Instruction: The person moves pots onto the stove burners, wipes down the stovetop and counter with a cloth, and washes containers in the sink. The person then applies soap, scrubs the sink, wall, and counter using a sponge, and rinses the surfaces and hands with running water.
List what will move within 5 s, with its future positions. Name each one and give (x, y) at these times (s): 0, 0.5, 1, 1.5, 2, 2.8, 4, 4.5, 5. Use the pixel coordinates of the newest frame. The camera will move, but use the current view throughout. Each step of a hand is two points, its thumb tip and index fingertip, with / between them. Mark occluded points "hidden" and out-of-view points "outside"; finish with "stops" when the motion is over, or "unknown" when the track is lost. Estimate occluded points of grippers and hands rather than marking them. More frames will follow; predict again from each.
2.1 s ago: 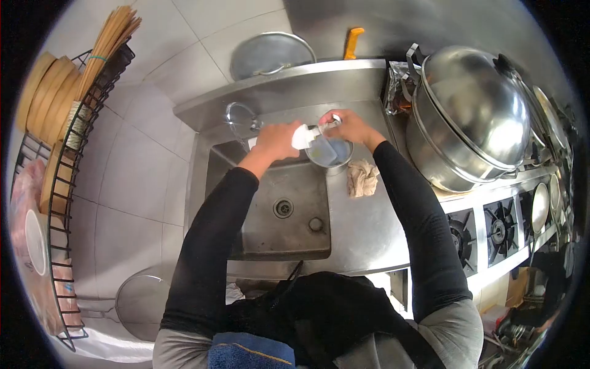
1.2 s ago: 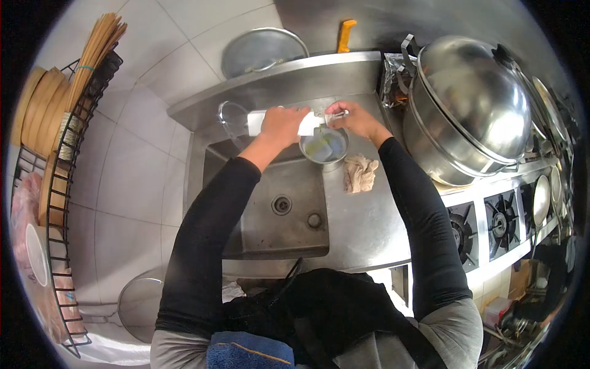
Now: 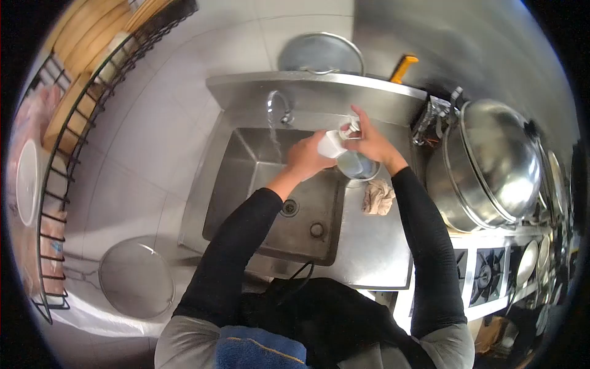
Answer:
white soap pump bottle: (329, 146) (294, 171) (250, 210) stops
green scouring sponge: hidden hidden hidden hidden hidden (340, 82) (297, 95) (388, 139) (415, 176)
left hand: (335, 163)/(325, 131) (300, 185)/(290, 161) (255, 215)/(243, 201) (250, 231)/(245, 229) (283, 128)/(288, 132) (226, 190)/(218, 168) (226, 191)/(225, 175) (232, 184)/(230, 173) (342, 162)/(339, 158)
right hand: (340, 139)/(352, 108) (306, 165)/(313, 131) (358, 155)/(358, 146) (349, 167)/(352, 166) (339, 170)/(344, 160) (343, 92)/(350, 84) (302, 101)/(307, 96) (391, 148)/(394, 142) (410, 188)/(412, 176)

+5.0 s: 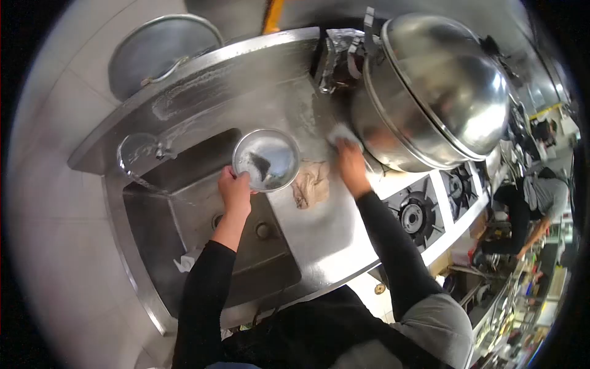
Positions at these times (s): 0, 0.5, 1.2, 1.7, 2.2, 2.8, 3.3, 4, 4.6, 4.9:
small steel bowl: (265, 161) (146, 226) (240, 239) (216, 207) (236, 245) stops
green scouring sponge: (342, 136) (255, 126) (352, 218) (363, 217) (307, 151) (289, 183) (300, 191) (327, 198) (359, 254) (218, 322)
crumpled beige cloth: (312, 184) (312, 184) (312, 184) (312, 184) (312, 184) (271, 124) stops
left hand: (245, 174)/(239, 170) (141, 252)/(132, 249) (224, 249)/(222, 244) (213, 219)/(205, 214) (223, 236)/(215, 229) (269, 131)/(255, 124) (324, 287)/(332, 275) (346, 210)/(334, 197) (358, 265)/(362, 254) (230, 325)/(216, 321)
right hand: (341, 152)/(338, 138) (266, 130)/(260, 120) (351, 227)/(357, 215) (360, 224)/(365, 210) (309, 165)/(308, 153) (293, 197)/(292, 182) (307, 204)/(306, 195) (383, 255)/(381, 249) (375, 246)/(373, 238) (327, 256)/(330, 231)

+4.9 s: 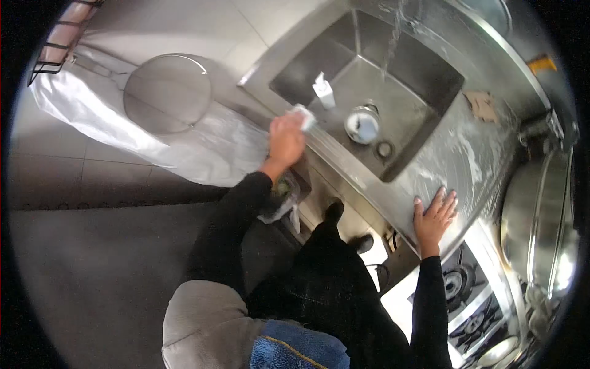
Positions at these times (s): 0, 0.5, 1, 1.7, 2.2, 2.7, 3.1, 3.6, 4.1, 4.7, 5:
green scouring sponge: (301, 118) (326, 18) (325, 10) (231, 11) outside outside outside outside (283, 93) outside (353, 106)
left hand: (303, 132)/(302, 116) (331, 26)/(328, 15) (308, 50)/(298, 42) (279, 96)/(276, 86) (279, 91)/(282, 84) (281, 89)/(284, 85) (281, 88)/(281, 83) (279, 88)/(280, 75) (272, 77)/(263, 70) (281, 87)/(265, 70) (281, 87)/(265, 70)
right hand: (423, 200)/(447, 190) (426, 153)/(450, 143) (325, 1)/(331, 1) outside outside outside outside (333, 6)/(335, 6) (282, 104)/(282, 96) outside (352, 102)/(354, 95)

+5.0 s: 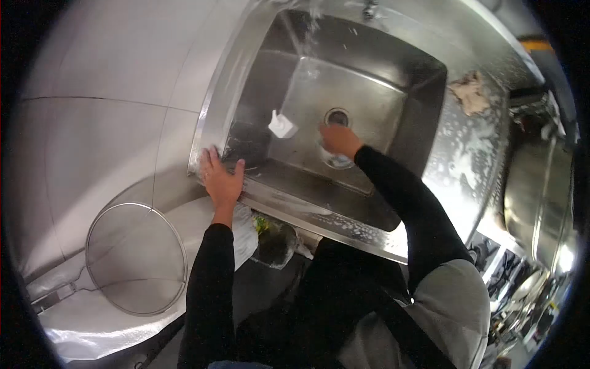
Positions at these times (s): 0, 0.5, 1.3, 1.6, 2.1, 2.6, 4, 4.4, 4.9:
green scouring sponge: (326, 140) (299, 97) (290, 56) (306, 89) (332, 147) (280, 172) (246, 183) (392, 252) (341, 150)
left hand: (239, 162)/(211, 148) (230, 156)/(211, 145) (228, 156)/(212, 142) (225, 163)/(210, 149) (228, 158)/(216, 146) (229, 158)/(213, 145) (222, 158)/(212, 147) (252, 174)/(236, 158) (246, 147)/(225, 125)
right hand: (324, 136)/(323, 125) (301, 95)/(303, 85) (282, 71)/(286, 61) (301, 111)/(301, 107) (334, 154)/(336, 149) (287, 174)/(276, 168) (251, 199)/(246, 191) (396, 259)/(391, 252) (344, 153)/(345, 144)

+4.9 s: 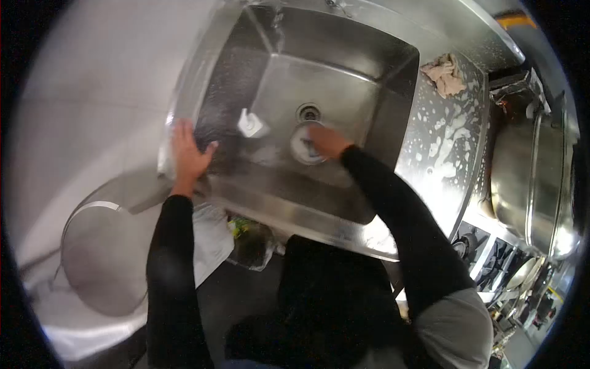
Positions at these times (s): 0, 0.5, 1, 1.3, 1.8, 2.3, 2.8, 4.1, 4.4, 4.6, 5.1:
green scouring sponge: (309, 141) (313, 119) (388, 88) (357, 186) (364, 158) (288, 174) (328, 179) outside outside outside outside
left hand: (210, 143)/(188, 121) (201, 136)/(188, 111) (196, 135)/(185, 108) (192, 140)/(183, 112) (196, 138)/(187, 110) (195, 136)/(186, 109) (194, 136)/(188, 106) (197, 138)/(187, 105) stops
right hand: (312, 144)/(313, 135) (323, 117)/(319, 112) (399, 113)/(397, 105) (372, 156)/(369, 147) (367, 157)/(367, 145) (297, 180)/(295, 175) (334, 173)/(337, 167) outside outside outside (430, 7)/outside

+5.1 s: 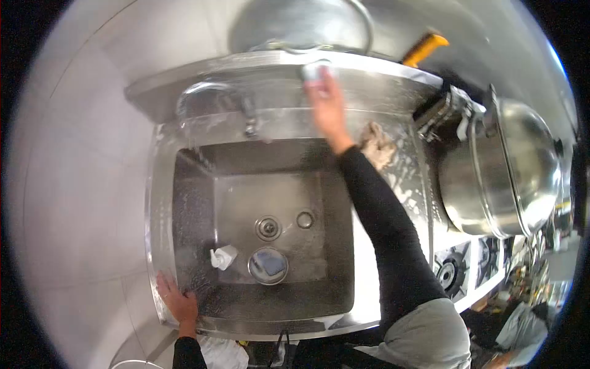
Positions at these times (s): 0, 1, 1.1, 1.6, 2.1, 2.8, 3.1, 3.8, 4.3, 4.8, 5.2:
green scouring sponge: (316, 72) (206, 182) (135, 146) (128, 95) (156, 111) (224, 188) (268, 138) (337, 103) (235, 109) (251, 123) (167, 143)
left hand: (187, 293)/(167, 271) (192, 178)/(186, 178) (135, 144)/(124, 145) (145, 92)/(137, 82) (171, 115)/(154, 109) (209, 194)/(214, 184) (199, 178)/(196, 163) unknown
right hand: (338, 93)/(348, 77) (282, 208)/(285, 186) (339, 222)/(339, 213) (353, 241)/(352, 229) (351, 241)/(352, 227) (275, 224)/(280, 193) (268, 120)/(284, 114) (331, 99)/(343, 98) (219, 125)/(222, 123) (260, 115)/(257, 108) (180, 146)/(177, 136)

